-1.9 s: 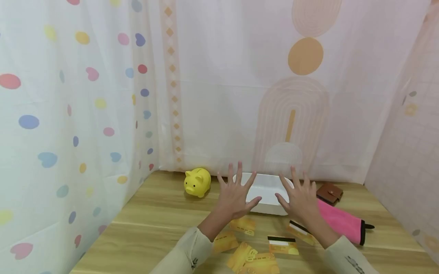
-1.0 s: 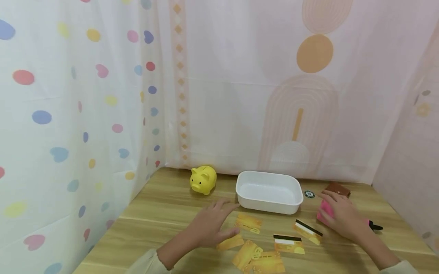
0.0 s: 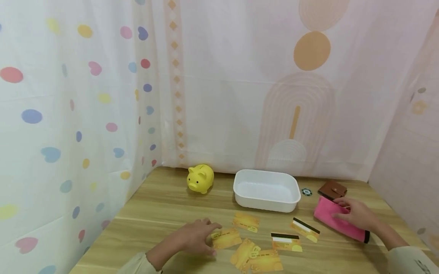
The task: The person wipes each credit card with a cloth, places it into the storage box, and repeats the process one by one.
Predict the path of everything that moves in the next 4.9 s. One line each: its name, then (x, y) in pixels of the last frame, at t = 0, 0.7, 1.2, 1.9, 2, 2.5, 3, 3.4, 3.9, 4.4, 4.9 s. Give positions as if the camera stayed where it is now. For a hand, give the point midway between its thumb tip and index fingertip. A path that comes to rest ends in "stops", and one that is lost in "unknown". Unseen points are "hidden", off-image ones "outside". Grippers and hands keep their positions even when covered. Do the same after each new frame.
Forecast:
pink cloth with black trim: (339, 221) (341, 223) (341, 223) (344, 229) (343, 229) (343, 231) (345, 232) (341, 229) (340, 224) (332, 220) (317, 225)
gold credit card: (226, 239) (226, 239) (226, 239) (227, 240) (226, 241) (227, 240) (227, 236) (228, 227) (232, 218) (242, 215) (254, 214)
left hand: (210, 239) (208, 240) (208, 241) (207, 244) (206, 245) (207, 240) (207, 233) (210, 223) (214, 213) (222, 211) (233, 212)
right hand: (320, 208) (323, 208) (327, 211) (323, 218) (322, 219) (321, 218) (321, 218) (316, 214) (317, 208) (310, 203) (293, 207)

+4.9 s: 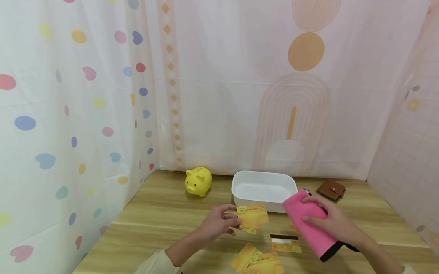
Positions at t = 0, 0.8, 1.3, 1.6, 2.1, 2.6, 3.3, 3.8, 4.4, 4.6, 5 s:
pink cloth with black trim: (311, 225) (290, 223) (280, 226) (277, 226) (276, 227) (276, 225) (285, 227) (292, 226) (301, 224) stops
gold credit card: (252, 215) (259, 215) (254, 217) (254, 219) (254, 219) (253, 219) (258, 219) (262, 218) (263, 214) stops
left hand: (231, 214) (239, 213) (243, 214) (246, 216) (247, 215) (246, 215) (245, 217) (244, 216) (241, 214) stops
right hand: (292, 207) (271, 207) (261, 210) (257, 211) (255, 212) (258, 211) (267, 211) (274, 210) (284, 208) stops

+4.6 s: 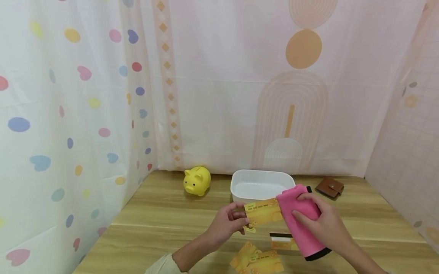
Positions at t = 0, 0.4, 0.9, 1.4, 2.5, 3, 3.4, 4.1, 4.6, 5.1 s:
pink cloth with black trim: (303, 221) (303, 223) (303, 224) (303, 225) (304, 225) (301, 226) (289, 226) (277, 226) (274, 228) (273, 228)
gold credit card: (263, 212) (263, 213) (265, 214) (264, 214) (257, 207) (260, 210) (258, 216) (255, 222) stops
left hand: (240, 213) (240, 213) (240, 212) (239, 213) (235, 208) (240, 213) (242, 217) (246, 221) stops
right hand: (284, 206) (284, 206) (283, 209) (282, 209) (285, 208) (282, 208) (271, 209) (257, 211) stops

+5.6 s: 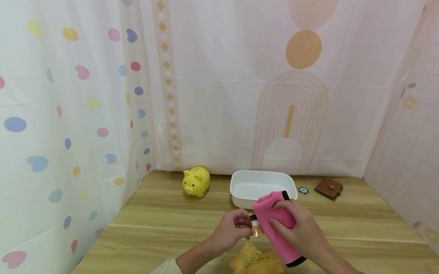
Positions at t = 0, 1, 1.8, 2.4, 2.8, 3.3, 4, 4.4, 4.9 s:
pink cloth with black trim: (279, 228) (290, 224) (298, 221) (300, 223) (301, 225) (300, 225) stops
gold credit card: (257, 225) (260, 221) (263, 216) (257, 204) (254, 198) (247, 194) (243, 196) (253, 195) (253, 195)
left hand: (244, 225) (242, 224) (241, 221) (237, 208) (234, 200) (230, 196) (229, 194) (231, 201) (229, 207)
right hand: (261, 214) (273, 209) (280, 207) (282, 208) (282, 209) (281, 210) stops

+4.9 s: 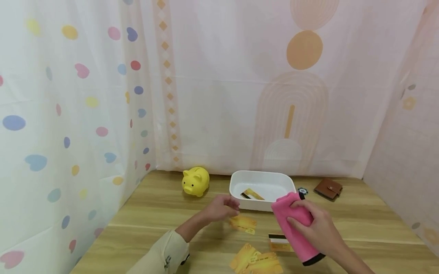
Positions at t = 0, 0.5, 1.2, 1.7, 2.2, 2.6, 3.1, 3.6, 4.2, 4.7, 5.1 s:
pink cloth with black trim: (297, 228) (296, 228) (295, 228) (297, 231) (299, 232) (297, 233) (291, 234) (288, 233) (285, 230) (282, 230) (278, 230)
gold credit card: (244, 225) (244, 225) (244, 225) (243, 223) (243, 223) (243, 222) (245, 221) (254, 216) (257, 218) (257, 219) (255, 221)
left hand: (229, 208) (225, 216) (225, 219) (225, 221) (225, 220) (225, 218) (227, 216) (237, 212) (244, 214) (245, 218) (247, 218)
right hand: (278, 212) (277, 212) (276, 212) (277, 214) (279, 215) (277, 217) (272, 218) (268, 218) (266, 216) (263, 215) (260, 215)

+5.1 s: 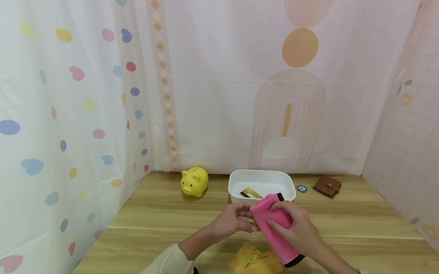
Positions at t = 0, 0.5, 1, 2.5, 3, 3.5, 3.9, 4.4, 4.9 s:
pink cloth with black trim: (276, 229) (273, 229) (276, 229) (285, 226) (290, 223) (292, 223) (295, 223) (297, 222) (298, 221)
gold credit card: (253, 221) (253, 221) (253, 221) (258, 216) (259, 215) (260, 215) (260, 213) (261, 212) (263, 211)
left hand: (246, 217) (247, 217) (247, 216) (242, 216) (240, 215) (239, 215) stops
right hand: (258, 215) (256, 216) (259, 215) (269, 211) (273, 210) (275, 209) (278, 208) stops

